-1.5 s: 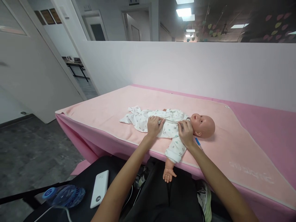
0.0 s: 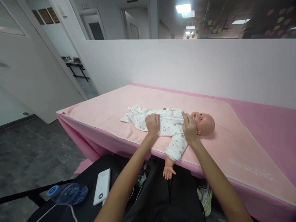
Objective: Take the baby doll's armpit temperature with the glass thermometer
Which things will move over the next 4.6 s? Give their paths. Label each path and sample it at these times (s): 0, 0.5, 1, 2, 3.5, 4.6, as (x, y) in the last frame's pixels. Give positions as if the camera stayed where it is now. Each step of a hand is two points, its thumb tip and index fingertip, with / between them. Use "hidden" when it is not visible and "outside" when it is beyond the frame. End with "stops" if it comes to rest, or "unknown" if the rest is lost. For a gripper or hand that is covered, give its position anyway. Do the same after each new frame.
glass thermometer with blue tip: (200, 143) (200, 143) (200, 143) (200, 142) (178, 107) (180, 107)
left hand: (158, 115)/(158, 120) (168, 113)/(170, 113) (180, 115)/(180, 116) (180, 117)/(176, 119) (181, 96)/(176, 99) (164, 99)/(166, 98)
right hand: (188, 121)/(181, 113) (188, 120)/(184, 116) (214, 153)/(209, 151) (210, 156)/(209, 155) (183, 108)/(181, 111) (189, 103)/(187, 106)

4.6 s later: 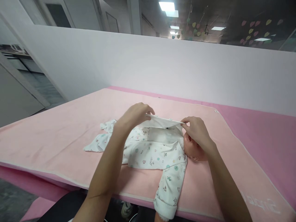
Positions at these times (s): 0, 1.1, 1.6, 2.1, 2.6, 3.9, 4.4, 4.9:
left hand: (151, 118)/(153, 116) (168, 123)/(162, 130) (171, 130)/(169, 128) (172, 130)/(167, 127) stops
right hand: (184, 123)/(181, 126) (186, 128)/(190, 135) (184, 131)/(190, 137) (188, 125)/(193, 132) (189, 118)/(186, 121) (188, 131)/(188, 137) (188, 123)/(185, 126) (187, 125)/(186, 128)

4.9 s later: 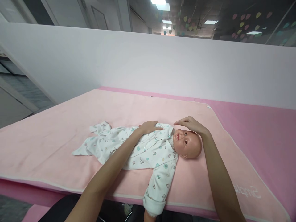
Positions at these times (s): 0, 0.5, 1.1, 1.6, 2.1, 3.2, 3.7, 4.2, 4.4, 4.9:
glass thermometer with blue tip: hidden hidden hidden hidden hidden (184, 105) (183, 101) (199, 148) (203, 175) (194, 172)
white patterned baby onesie: (140, 149) (139, 149) (139, 149) (139, 149) (139, 149) (137, 148) (138, 148) (136, 148) (136, 152) (135, 153)
left hand: (163, 128)/(159, 125) (163, 128)/(160, 125) (168, 137)/(171, 140) (167, 122)/(167, 126) (166, 123)/(166, 129) (172, 138)/(174, 136) (173, 138)/(172, 137) (172, 136)/(172, 138) (171, 138)/(172, 138) (170, 138)/(171, 138)
right hand: (176, 124)/(175, 126) (177, 125)/(181, 131) (179, 130)/(184, 136) (170, 135)/(169, 134) (171, 131)/(172, 137) (205, 104)/(202, 98) (206, 104)/(204, 98) (218, 156)/(217, 151) (219, 186)/(218, 180) (208, 187)/(207, 176)

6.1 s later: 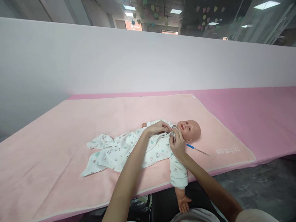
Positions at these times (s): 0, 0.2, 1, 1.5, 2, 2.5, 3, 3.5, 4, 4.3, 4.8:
left hand: (171, 133)/(172, 133) (171, 132)/(173, 132) (172, 136)/(175, 133) (172, 134)/(174, 134) (173, 133)/(172, 132) (174, 133)/(171, 132) (172, 132)/(170, 132) (172, 134)/(170, 134) (173, 133)/(173, 130) (171, 139)/(172, 130) (148, 151)/(150, 149)
right hand: (174, 135)/(171, 128) (173, 135)/(172, 128) (174, 134)/(173, 131) (173, 135)/(173, 131) (175, 135)/(175, 132) (175, 134)/(175, 132) (175, 135)/(175, 129) (175, 135)/(174, 131) (174, 136)/(171, 134) (175, 134)/(172, 133) (166, 136)/(162, 134)

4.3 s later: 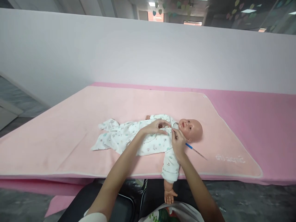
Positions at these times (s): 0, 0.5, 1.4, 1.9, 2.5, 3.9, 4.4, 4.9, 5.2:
left hand: (169, 134)/(172, 127) (145, 142)/(147, 140) (161, 133)/(163, 130) (160, 133)/(161, 131) (159, 133)/(162, 132) (163, 132)/(163, 131) (153, 135)/(152, 131) (148, 137)/(150, 133) (149, 136)/(150, 133)
right hand: (174, 131)/(171, 129) (164, 131)/(161, 128) (165, 132)/(162, 130) (165, 131)/(162, 130) (165, 131)/(162, 131) (166, 131)/(162, 130) (168, 131)/(163, 130) (152, 135)/(150, 134) (153, 134)/(151, 135)

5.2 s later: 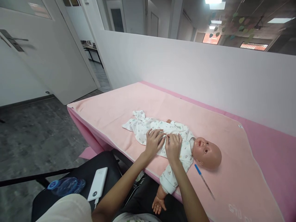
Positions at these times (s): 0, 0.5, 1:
left hand: (164, 137)/(166, 135) (163, 138)/(165, 137) (164, 141)/(162, 142)

